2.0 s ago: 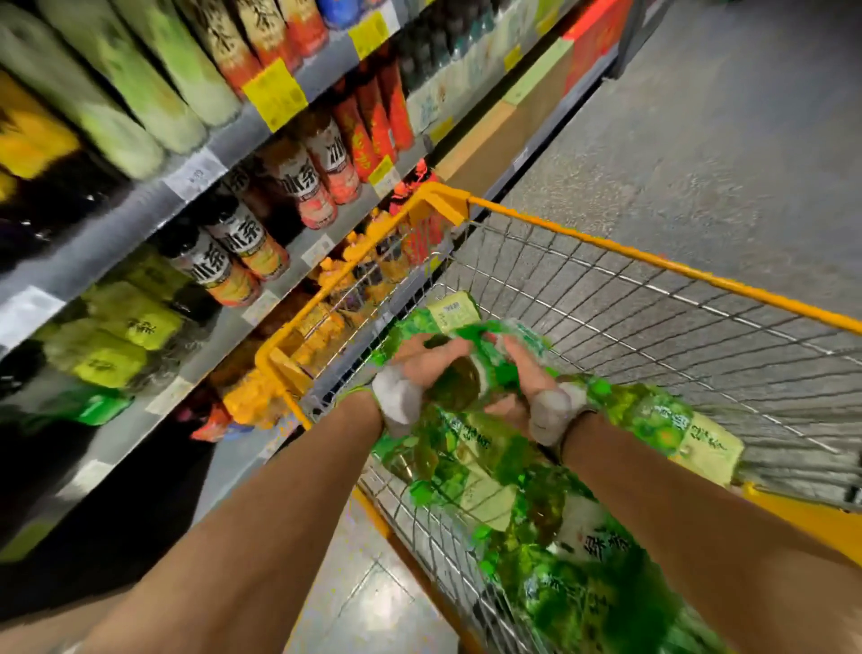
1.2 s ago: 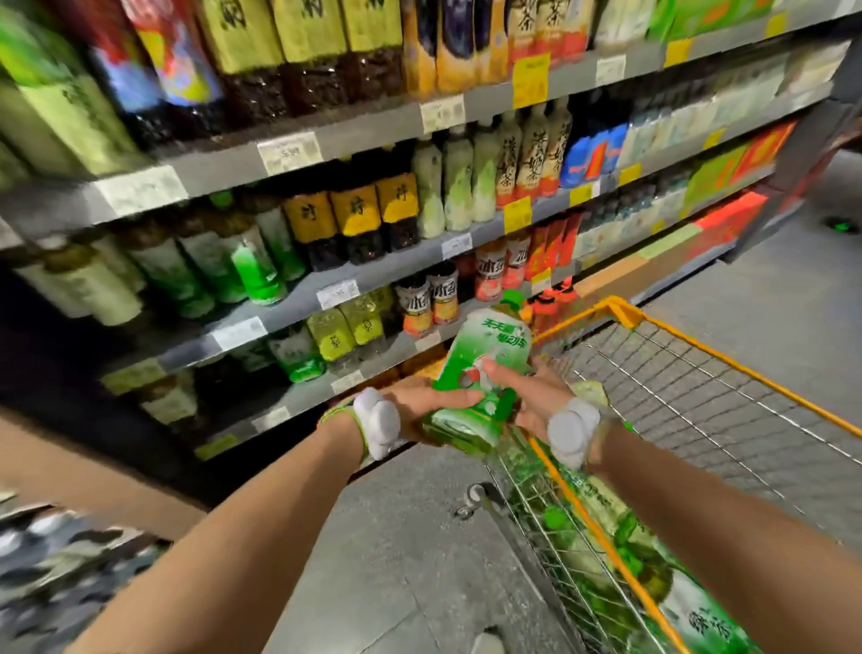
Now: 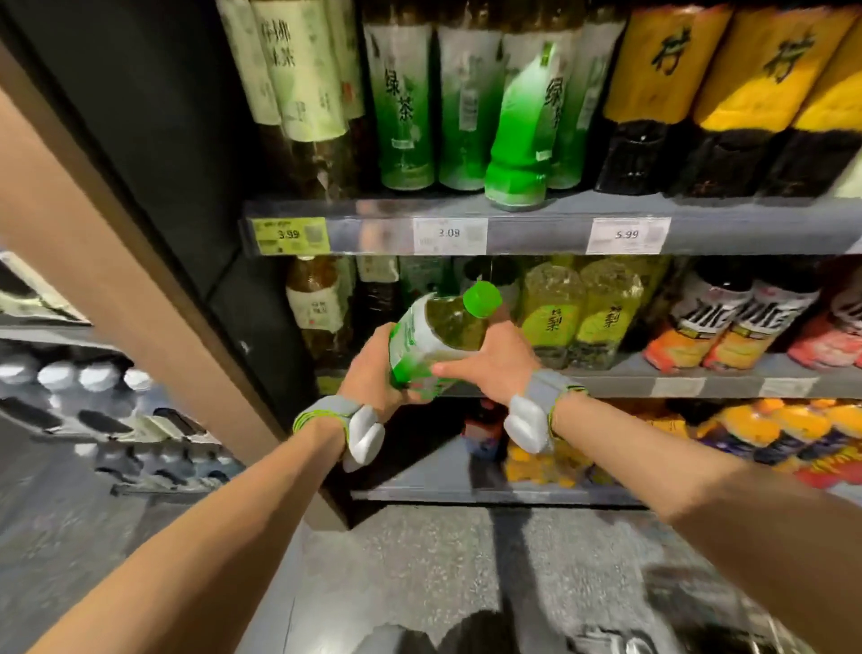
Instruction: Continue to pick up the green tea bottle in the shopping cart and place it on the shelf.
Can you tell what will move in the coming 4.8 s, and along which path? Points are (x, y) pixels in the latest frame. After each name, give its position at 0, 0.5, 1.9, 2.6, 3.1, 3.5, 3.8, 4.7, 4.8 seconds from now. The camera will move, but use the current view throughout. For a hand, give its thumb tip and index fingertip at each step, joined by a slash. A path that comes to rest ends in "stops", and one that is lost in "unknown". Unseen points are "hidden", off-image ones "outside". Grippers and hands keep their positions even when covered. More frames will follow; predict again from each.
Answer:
green tea bottle with cartoon label: (435, 344) (424, 327) (431, 296) stops
left hand: (425, 397)/(406, 329) (422, 368)/(395, 316) (427, 335)/(412, 321) (459, 328)/(460, 328) outside unknown
right hand: (426, 373)/(452, 345) (410, 362)/(430, 293) (438, 292)/(447, 250) (528, 289)/(526, 287) outside unknown

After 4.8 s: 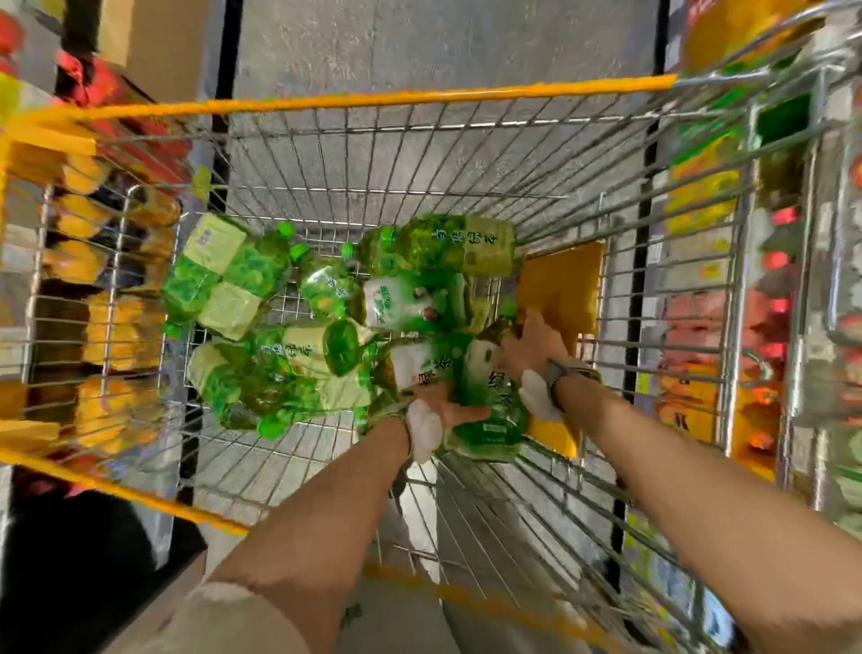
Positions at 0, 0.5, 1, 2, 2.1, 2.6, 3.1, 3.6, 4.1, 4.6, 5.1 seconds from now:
green tea bottle with green-white label: (490, 394) (486, 399) (384, 377) outside outside outside outside outside outside outside outside
left hand: (505, 411)/(464, 387) (490, 430)/(454, 393) (377, 428)/(363, 388) outside outside outside outside outside outside outside outside
right hand: (507, 330)/(528, 317) (492, 320)/(513, 334) (365, 277)/(405, 289) outside outside outside outside outside outside outside outside

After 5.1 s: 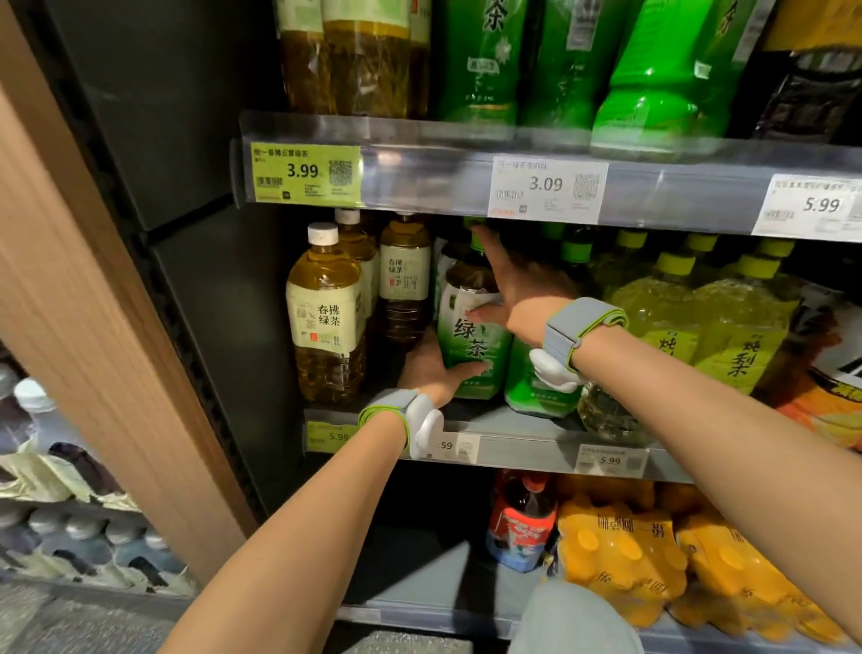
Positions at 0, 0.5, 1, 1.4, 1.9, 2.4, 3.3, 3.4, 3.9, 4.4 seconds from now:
right hand: (471, 314)/(474, 223) (543, 313)/(540, 279) unknown

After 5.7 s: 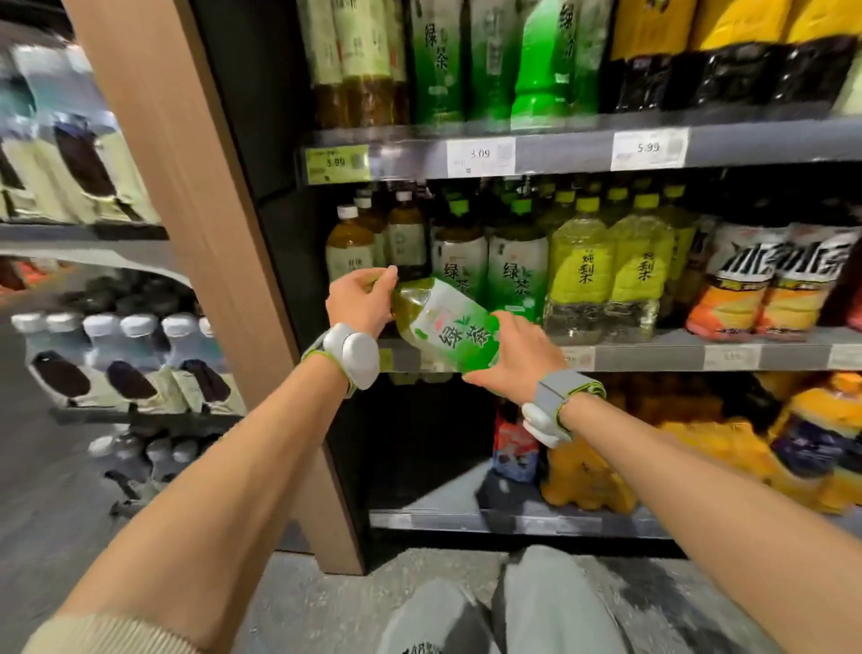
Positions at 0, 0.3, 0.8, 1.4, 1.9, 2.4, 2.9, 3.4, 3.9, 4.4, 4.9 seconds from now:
green tea bottle with green-white label: (447, 325) (429, 294) (408, 267) (402, 275) (407, 269) (408, 264) (407, 257) (406, 230) stops
left hand: (394, 267)/(395, 273) (386, 232)/(385, 239) (389, 192)/(388, 193) (416, 233)/(399, 202) (408, 263)/(400, 199) (411, 247)/(401, 198) (397, 240)/(396, 208) (431, 250)/(427, 239) (534, 244)/(539, 247) (664, 25)/(694, 7) outside
right hand: (460, 377)/(491, 315) (438, 346)/(475, 295) (387, 308)/(439, 288) (406, 298)/(439, 299) (411, 301)/(428, 313) (409, 314)/(417, 309) (416, 304)/(415, 294) (507, 288)/(498, 281) (636, 256)/(625, 258) outside unknown

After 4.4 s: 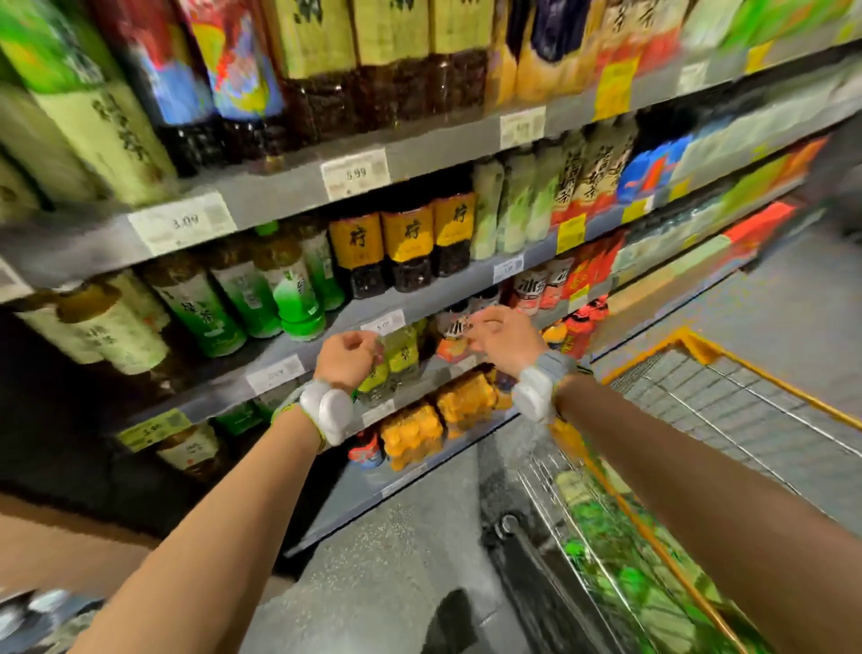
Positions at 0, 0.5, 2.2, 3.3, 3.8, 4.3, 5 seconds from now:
green tea bottle with cartoon label: hidden outside (790, 611) (788, 639) outside (787, 579) (430, 530)
left hand: (371, 342)/(383, 349) (532, 357)/(544, 377) (732, 543)/(710, 545) (772, 612)/(713, 593) (816, 584)/(771, 559) (717, 508)/(656, 465) (402, 480)/(367, 445)
right hand: (472, 326)/(468, 323) (721, 385)/(704, 391) unknown

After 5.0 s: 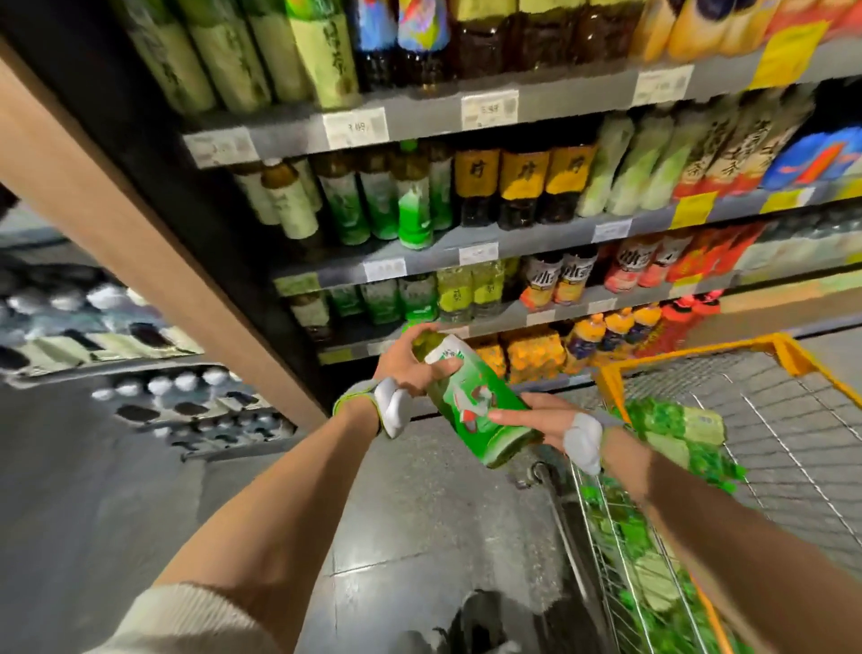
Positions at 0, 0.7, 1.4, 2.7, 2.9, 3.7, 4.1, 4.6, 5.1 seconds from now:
green tea bottle with cartoon label: (471, 398) (382, 356) (360, 317) (349, 306) stops
left hand: (462, 359)/(443, 329) (378, 340)/(363, 313) (352, 304)/(340, 274) (349, 305)/(350, 270) (350, 304)/(350, 270) (349, 306)/(351, 301) (413, 277)/(418, 276) (601, 301)/(601, 301) (719, 419)/(716, 418)
right hand: (487, 420)/(484, 414) (386, 373)/(393, 362) (361, 336)/(375, 311) (355, 320)/(376, 316) (354, 318)/(377, 320) (387, 316)/(397, 319) (479, 292)/(491, 303) (715, 359)/(722, 381) (838, 529)/(842, 569)

